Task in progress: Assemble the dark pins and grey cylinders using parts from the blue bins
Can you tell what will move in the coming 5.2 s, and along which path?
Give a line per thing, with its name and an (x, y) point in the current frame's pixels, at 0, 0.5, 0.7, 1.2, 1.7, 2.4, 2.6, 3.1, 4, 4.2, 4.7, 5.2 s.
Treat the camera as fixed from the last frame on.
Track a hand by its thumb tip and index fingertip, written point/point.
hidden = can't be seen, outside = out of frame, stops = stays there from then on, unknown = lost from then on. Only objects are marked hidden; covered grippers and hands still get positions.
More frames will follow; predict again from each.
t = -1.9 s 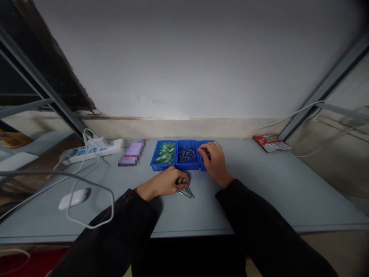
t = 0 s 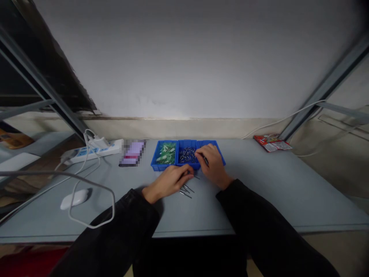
dark pin with grey cylinder: (194, 175) (190, 169) (189, 166) (188, 161) (188, 162) (187, 162) (187, 163) (187, 162) (185, 161) (186, 162) hidden hidden
left hand: (193, 176)/(193, 176) (192, 174)/(190, 173) (190, 174)/(190, 174) (187, 167)/(186, 166) (187, 165)/(188, 161) (186, 166)/(188, 167) (185, 166)/(187, 170) (185, 166)/(185, 170) (184, 165)/(184, 170) (184, 164)/(186, 167) (181, 161)/(182, 161) (186, 185)/(188, 182)
right hand: (196, 154)/(195, 158) (191, 162)/(188, 165) (191, 163)/(188, 165) (190, 163)/(188, 166) (190, 159)/(191, 164) (189, 162)/(186, 166) (188, 163)/(188, 167) (188, 164)/(184, 164) (188, 163)/(185, 164) (189, 162)/(186, 166) (196, 150)/(194, 152) (199, 138)/(199, 138)

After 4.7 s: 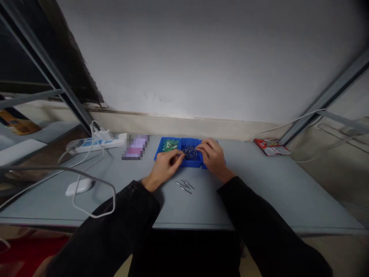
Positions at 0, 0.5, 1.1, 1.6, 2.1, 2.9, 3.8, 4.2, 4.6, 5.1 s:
dark pin with grey cylinder: (190, 185) (190, 185) (188, 183) (191, 162) (189, 155) stops
left hand: (185, 157)/(185, 158) (187, 181)/(189, 178) (186, 186)/(187, 185) (190, 165)/(190, 164) (185, 158)/(184, 157) (186, 162)/(186, 161) (186, 161)/(186, 162) (185, 159)/(185, 161) stops
right hand: (199, 148)/(196, 150) (202, 137)/(202, 137) (204, 145)/(202, 148) (198, 153)/(197, 156) (193, 157)/(191, 157) (188, 160)/(190, 164) (190, 159)/(188, 162) (189, 159)/(187, 161) (191, 157)/(190, 161) (192, 156)/(191, 159)

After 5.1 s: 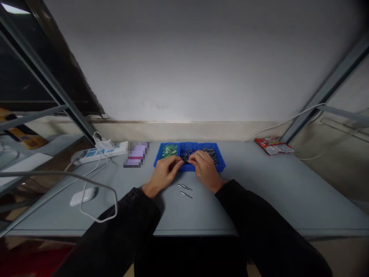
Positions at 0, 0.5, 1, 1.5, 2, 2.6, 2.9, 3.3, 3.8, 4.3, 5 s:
dark pin with grey cylinder: (187, 187) (187, 187) (187, 187) (187, 187) (187, 187) (187, 187) (187, 187) (187, 187) (187, 187) (187, 184) (187, 165)
left hand: (183, 163)/(183, 164) (182, 162)/(182, 164) (182, 163)/(182, 165) (182, 162)/(182, 164) (182, 162)/(182, 164) (183, 162)/(182, 164) (183, 162)/(182, 165) (183, 164)/(184, 165) (189, 181)/(190, 183) (186, 185)/(188, 187) (188, 169)/(187, 170)
right hand: (190, 160)/(189, 163) (190, 160)/(189, 164) (189, 160)/(188, 164) (189, 161)/(188, 164) (189, 161)/(188, 165) (189, 162)/(187, 164) (190, 160)/(189, 164) (192, 160)/(190, 163) (199, 151)/(197, 149) (196, 154)/(194, 156) (188, 165)/(192, 170)

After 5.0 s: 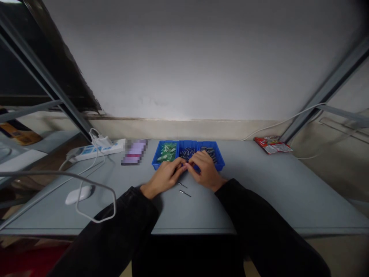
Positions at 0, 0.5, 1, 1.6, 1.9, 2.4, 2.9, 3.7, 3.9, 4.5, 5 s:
left hand: (187, 167)/(185, 168) (186, 165)/(185, 165) (185, 166)/(184, 168) (183, 163)/(183, 163) stops
right hand: (187, 164)/(191, 169) (187, 164)/(188, 170) (187, 164)/(185, 165) (187, 162)/(185, 165) (189, 161)/(187, 163) (189, 161)/(187, 164) (187, 162)/(186, 164) (188, 163)/(184, 164) (187, 163)/(185, 165) (187, 163)/(185, 166) (192, 158)/(188, 161)

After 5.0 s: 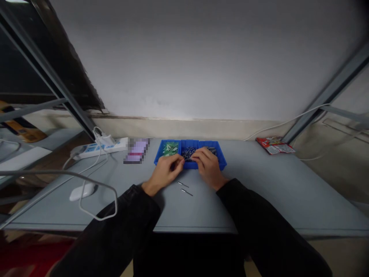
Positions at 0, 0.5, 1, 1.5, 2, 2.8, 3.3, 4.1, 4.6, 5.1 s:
dark pin with grey cylinder: (183, 184) (183, 184) (187, 179) (185, 164) stops
left hand: (184, 162)/(184, 166) (185, 181)/(186, 181) (187, 180)/(187, 183) (188, 169)/(186, 172) (189, 170)/(187, 172) (184, 164)/(182, 167) stops
right hand: (194, 157)/(190, 160) (195, 153)/(194, 151) (193, 156)/(191, 158) (188, 164)/(191, 170) (187, 164)/(192, 170) (188, 163)/(187, 165) (188, 164)/(186, 168) (190, 164)/(187, 166) stops

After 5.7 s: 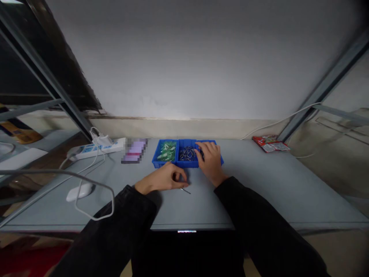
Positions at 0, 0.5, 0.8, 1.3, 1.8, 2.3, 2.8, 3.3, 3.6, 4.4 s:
dark pin with grey cylinder: (184, 190) (187, 181) (184, 164) (187, 166) (186, 163) (185, 160) (182, 158) (187, 152) (184, 155) (184, 156)
left hand: (187, 184)/(185, 184) (187, 185)/(184, 186) (185, 172)/(183, 174) (186, 171)/(185, 173) (184, 169)/(185, 170) (182, 165)/(184, 165) (179, 159)/(181, 161) (184, 155)/(186, 155) (181, 156)/(182, 156) (182, 158)/(183, 159)
right hand: (196, 150)/(194, 147) (191, 155)/(189, 157) (184, 166)/(186, 167) (187, 166)/(190, 171) (185, 165)/(187, 169) (186, 159)/(188, 164) (185, 160)/(183, 160) (189, 154)/(186, 156) (188, 156)/(185, 157) (186, 158)/(183, 158)

